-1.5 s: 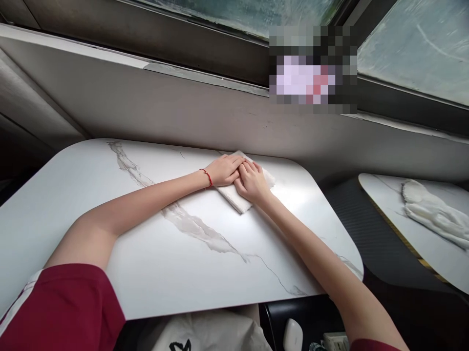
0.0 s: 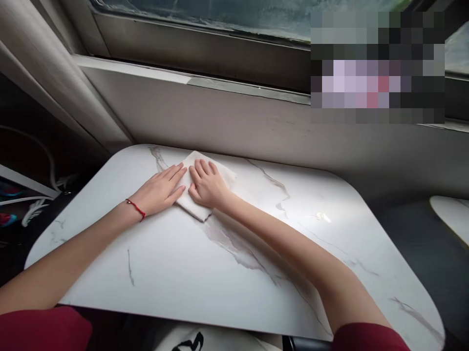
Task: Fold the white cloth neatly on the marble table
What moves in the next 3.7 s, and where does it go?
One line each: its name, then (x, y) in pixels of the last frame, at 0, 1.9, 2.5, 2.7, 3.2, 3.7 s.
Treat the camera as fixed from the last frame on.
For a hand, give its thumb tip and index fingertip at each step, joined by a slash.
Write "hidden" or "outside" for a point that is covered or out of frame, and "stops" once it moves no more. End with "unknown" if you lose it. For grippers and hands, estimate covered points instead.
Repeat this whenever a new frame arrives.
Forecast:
folded white cloth: (202, 185) (169, 169) (210, 268) (210, 251) (238, 180) (253, 196)
left hand: (185, 187)/(188, 170) (163, 169)/(158, 156) (211, 275)/(211, 230) (211, 257)/(207, 219) (238, 181)/(239, 164) (242, 205)/(253, 188)
right hand: (191, 184)/(191, 168) (158, 176)/(153, 157) (196, 301)/(185, 251) (201, 279)/(193, 243) (232, 190)/(226, 178) (227, 211)/(230, 193)

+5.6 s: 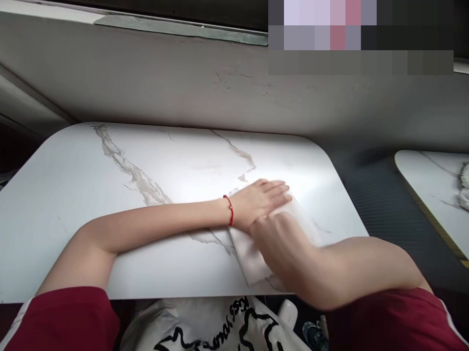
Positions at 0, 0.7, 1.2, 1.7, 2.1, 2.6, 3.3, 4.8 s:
folded white cloth: (270, 234) (282, 174) (289, 156) (326, 217) (271, 185) (225, 151) (256, 238) (183, 237)
left hand: (276, 224)/(289, 200) (280, 155)/(279, 150) (292, 141)/(287, 137) (328, 228)/(333, 196) (273, 188)/(273, 161) (216, 146)/(215, 135) (257, 239)/(258, 209) (182, 245)/(173, 212)
right hand: (261, 232)/(262, 243) (267, 175)/(273, 160) (291, 159)/(288, 150) (329, 233)/(329, 204) (275, 196)/(270, 170) (219, 150)/(213, 136) (254, 251)/(246, 217) (182, 251)/(166, 221)

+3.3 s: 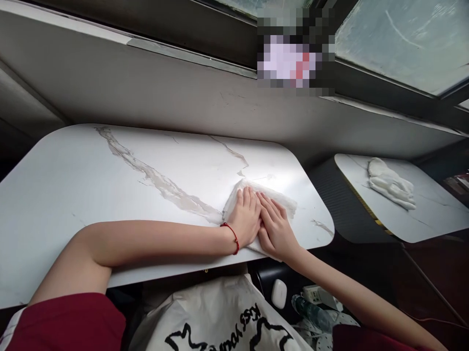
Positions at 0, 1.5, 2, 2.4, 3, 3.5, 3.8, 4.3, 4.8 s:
folded white cloth: (260, 216) (204, 221) (166, 150) (156, 145) (125, 202) (77, 205) (115, 153) (166, 198) (198, 174)
left hand: (261, 218)/(258, 195) (201, 230)/(191, 202) (162, 156)/(157, 140) (151, 150)/(149, 136) (113, 215)/(109, 189) (68, 216)/(60, 192) (104, 158)/(102, 144) (164, 205)/(153, 192) (196, 178)/(187, 165)
right hand: (261, 226)/(252, 200) (206, 231)/(189, 207) (161, 154)/(153, 143) (153, 148)/(146, 137) (114, 215)/(103, 193) (70, 216)/(56, 198) (109, 158)/(102, 145) (169, 206)/(152, 189) (200, 179)/(187, 166)

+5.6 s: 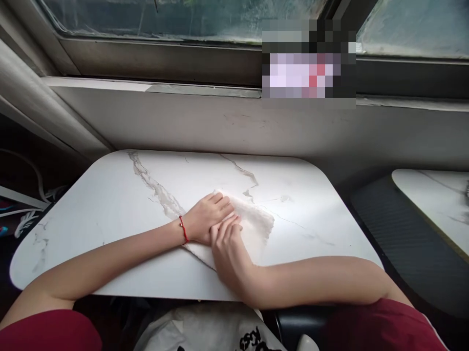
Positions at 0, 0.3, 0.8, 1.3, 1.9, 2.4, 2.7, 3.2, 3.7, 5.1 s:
folded white cloth: (232, 232) (228, 180) (234, 171) (241, 175) (288, 205) (295, 209) (329, 256) (315, 185) (291, 184) (240, 175)
left hand: (231, 226)/(227, 219) (221, 170)/(222, 168) (229, 162)/(228, 159) (236, 169)/(233, 156) (277, 191)/(283, 179) (297, 204)/(297, 187) (330, 249)/(333, 224) (311, 177)/(307, 164) (293, 180)/(288, 165) (229, 172)/(230, 162)
right hand: (214, 240)/(220, 224) (221, 178)/(220, 172) (229, 171)/(229, 166) (237, 179)/(235, 172) (271, 200)/(279, 182) (295, 212)/(293, 189) (321, 256)/(329, 226) (307, 184)/(303, 168) (292, 186)/(287, 170) (230, 177)/(232, 170)

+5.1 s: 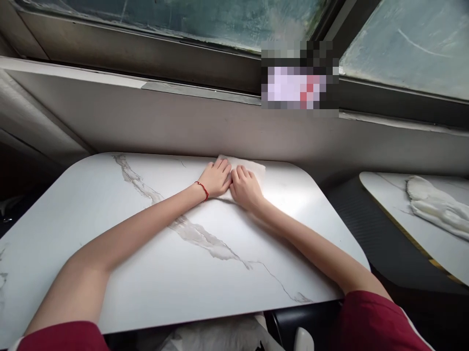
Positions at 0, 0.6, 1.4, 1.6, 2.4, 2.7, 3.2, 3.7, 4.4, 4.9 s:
folded white cloth: (240, 180) (215, 245) (160, 180) (139, 191) (93, 190) (145, 175) (147, 254) (164, 204) (180, 178) (182, 179)
left hand: (229, 178)/(229, 167) (205, 247)/(209, 219) (154, 180)/(149, 167) (125, 196)/(119, 183) (76, 197)/(76, 188) (135, 178)/(130, 166) (135, 274)/(127, 246) (155, 208)/(146, 195) (171, 182)/(167, 170) (172, 183)/(165, 170)
right hand: (231, 182)/(231, 174) (209, 257)/(197, 230) (156, 181)/(149, 169) (128, 198)/(122, 180) (80, 200)/(73, 184) (138, 180)/(135, 167) (136, 282)/(124, 244) (158, 214)/(147, 195) (173, 184)/(168, 170) (176, 184)/(167, 171)

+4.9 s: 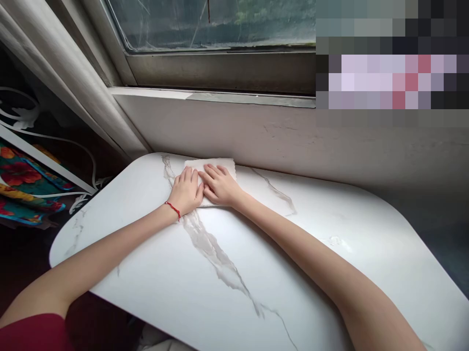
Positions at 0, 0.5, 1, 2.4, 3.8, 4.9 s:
folded white cloth: (210, 182) (207, 181) (210, 189) (261, 182) (301, 267) (345, 208)
left hand: (200, 184)/(197, 172) (200, 184)/(198, 171) (201, 191)/(200, 176) (260, 178)/(257, 169) (304, 270)/(307, 236) (349, 203)/(347, 190)
right hand: (202, 186)/(198, 173) (202, 186)/(199, 174) (205, 193)/(202, 180) (258, 188)/(251, 170) (296, 282)/(290, 240) (345, 213)/(336, 191)

